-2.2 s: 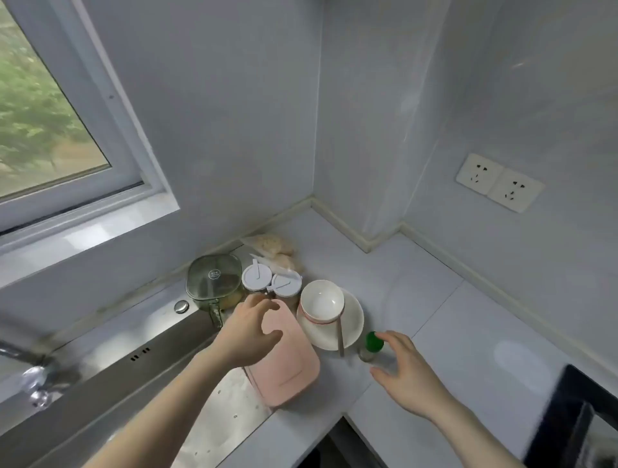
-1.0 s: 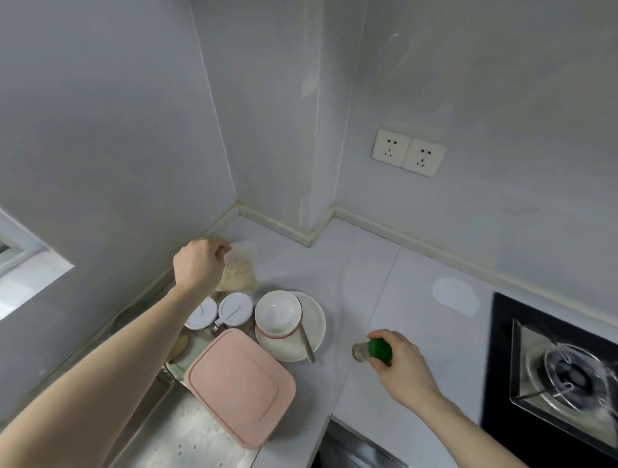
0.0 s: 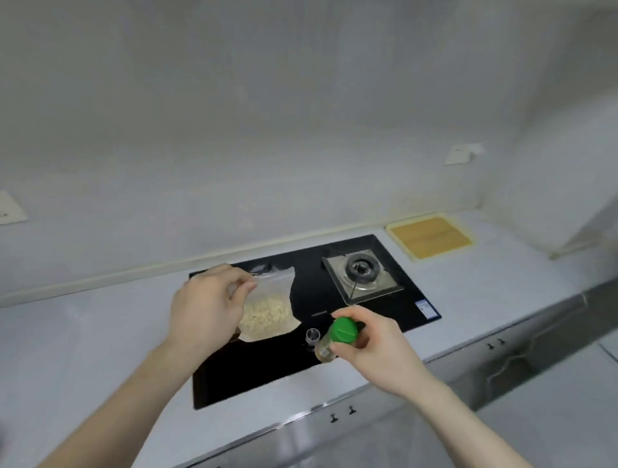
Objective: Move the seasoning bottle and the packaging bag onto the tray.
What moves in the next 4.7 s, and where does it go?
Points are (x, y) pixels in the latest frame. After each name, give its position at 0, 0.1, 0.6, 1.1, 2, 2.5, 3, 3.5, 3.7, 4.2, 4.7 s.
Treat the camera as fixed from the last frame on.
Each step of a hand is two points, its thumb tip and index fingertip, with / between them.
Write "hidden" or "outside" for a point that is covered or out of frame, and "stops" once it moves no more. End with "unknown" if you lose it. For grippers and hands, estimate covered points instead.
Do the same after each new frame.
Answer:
green-capped seasoning bottle: (336, 339) (386, 336) (517, 313) (539, 262) (494, 224) (479, 228) stops
clear bag of oats: (267, 308) (320, 301) (432, 273) (471, 231) (493, 215) (499, 214) (510, 219) (532, 222) (551, 224) (527, 213) (529, 221)
left hand: (251, 282)/(253, 285) (300, 277)/(301, 281) (412, 251)/(409, 255) (452, 223)/(452, 226) (464, 218)/(467, 220) (469, 220)/(471, 223) (482, 225)/(482, 228) (499, 219)/(498, 218) (489, 222)/(485, 219) (479, 229)/(477, 228) (479, 229)/(476, 228)
right hand: (335, 348)/(332, 322) (384, 346)/(380, 319) (512, 315)/(514, 296) (534, 265)/(539, 254) (493, 227)/(493, 218) (479, 231)/(476, 222) (499, 229)/(486, 221) (517, 224)/(530, 225) (536, 216)/(548, 223) (533, 217)/(532, 223) (545, 220)/(546, 222)

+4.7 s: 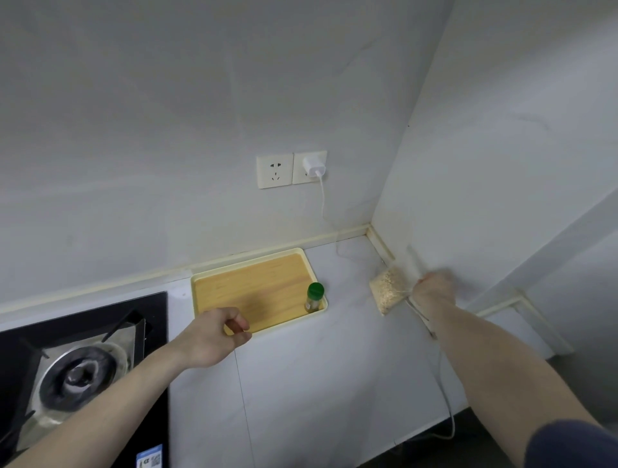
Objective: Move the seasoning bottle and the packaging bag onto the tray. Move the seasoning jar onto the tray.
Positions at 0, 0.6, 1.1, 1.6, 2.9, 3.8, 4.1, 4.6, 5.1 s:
left hand: (249, 334)/(246, 331) (204, 364)/(202, 358) outside unknown
right hand: (420, 284)/(426, 284) (253, 312)/(242, 300) outside unknown

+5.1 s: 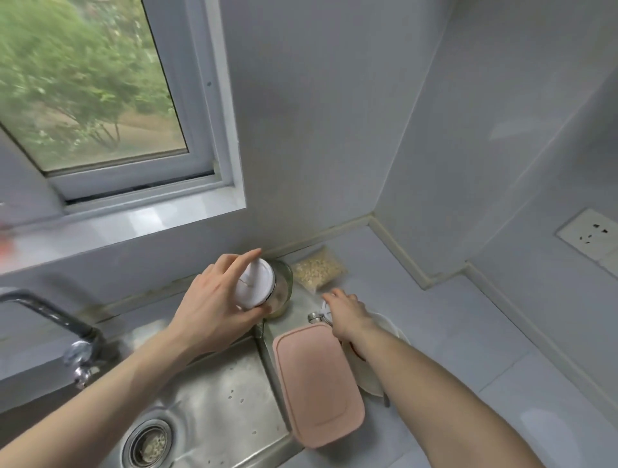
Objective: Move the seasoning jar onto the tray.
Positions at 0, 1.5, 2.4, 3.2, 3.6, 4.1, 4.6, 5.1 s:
white-lidded seasoning jar: (256, 285) outside hidden hidden hidden hidden hidden hidden

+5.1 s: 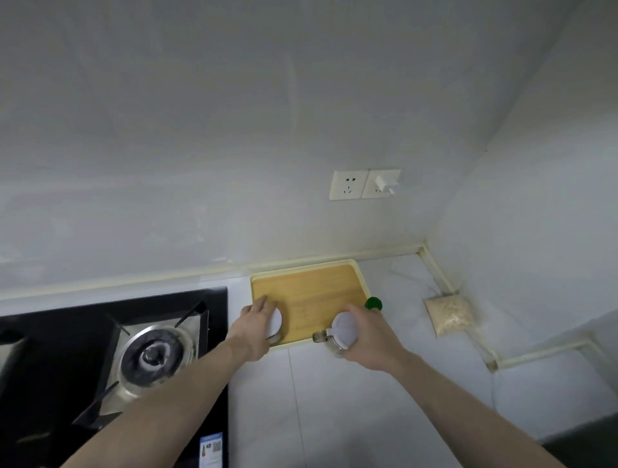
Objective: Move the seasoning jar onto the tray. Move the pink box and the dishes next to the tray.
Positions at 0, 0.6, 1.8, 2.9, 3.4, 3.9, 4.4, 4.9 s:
white-lidded seasoning jar: (343, 332) (317, 305) (305, 312) hidden hidden hidden hidden hidden
left hand: (269, 337)/(275, 300) (255, 367)/(268, 320) (240, 376)/(251, 331) unknown
right hand: (338, 349)/(339, 312) (307, 320)/(318, 291) (306, 320)/(320, 297) outside unknown

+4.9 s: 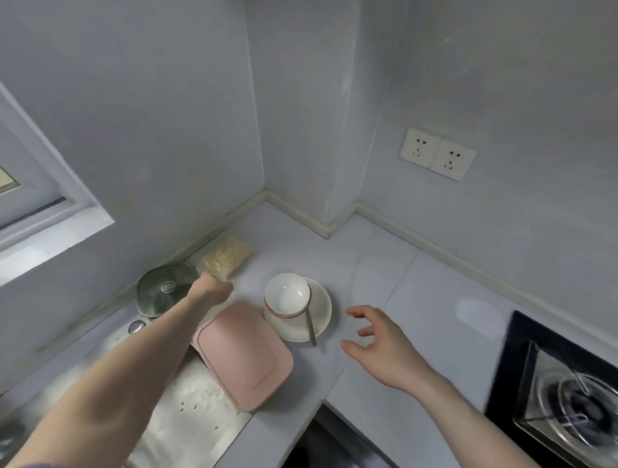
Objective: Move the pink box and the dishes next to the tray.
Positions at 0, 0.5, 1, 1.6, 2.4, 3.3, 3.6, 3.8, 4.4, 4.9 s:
clear bag of oats: (227, 258) (228, 254) (230, 236) (263, 248) (286, 379) (330, 389) (340, 393) (347, 401) (416, 461) (392, 432)
left hand: (227, 287)/(214, 287) (233, 272)/(234, 282) (245, 247)/(251, 236) (248, 214)/(256, 207) (260, 339)/(256, 329) (247, 380)/(246, 389) (245, 380)/(246, 385) (252, 379)/(249, 386) (240, 408)/(244, 405) (259, 382)/(250, 394)
right hand: (343, 338)/(346, 309) (355, 337)/(359, 312) (343, 339)/(345, 314) (354, 344)/(360, 314) (299, 361)/(307, 370) (344, 378)/(342, 392) (355, 384)/(355, 402) (364, 393)/(364, 411) (436, 454)/outside (410, 423)/(404, 431)

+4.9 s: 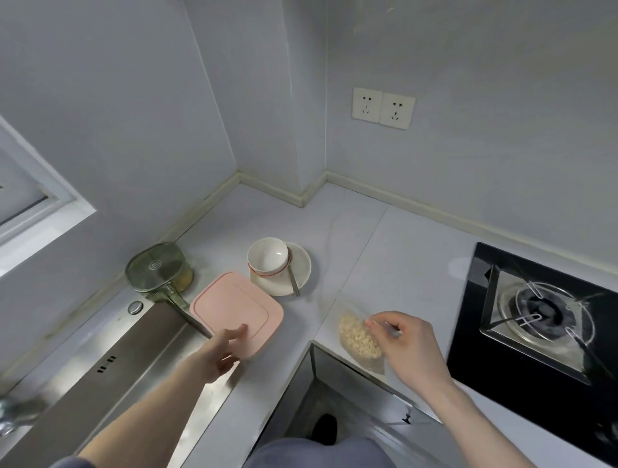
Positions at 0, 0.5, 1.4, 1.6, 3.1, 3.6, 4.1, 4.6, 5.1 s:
clear bag of oats: (360, 339) (316, 324) (359, 330) (422, 347) outside outside outside outside outside
pink-lidded box: (238, 315) (235, 315) (278, 327) (353, 320) outside outside outside outside outside
left hand: (248, 329)/(244, 344) (224, 337)/(221, 335) (266, 320)/(254, 323) (345, 317)/(326, 313) outside outside outside outside outside
right hand: (369, 322)/(365, 328) (331, 308)/(325, 317) (376, 317)/(371, 324) (440, 335)/(435, 341) outside unknown

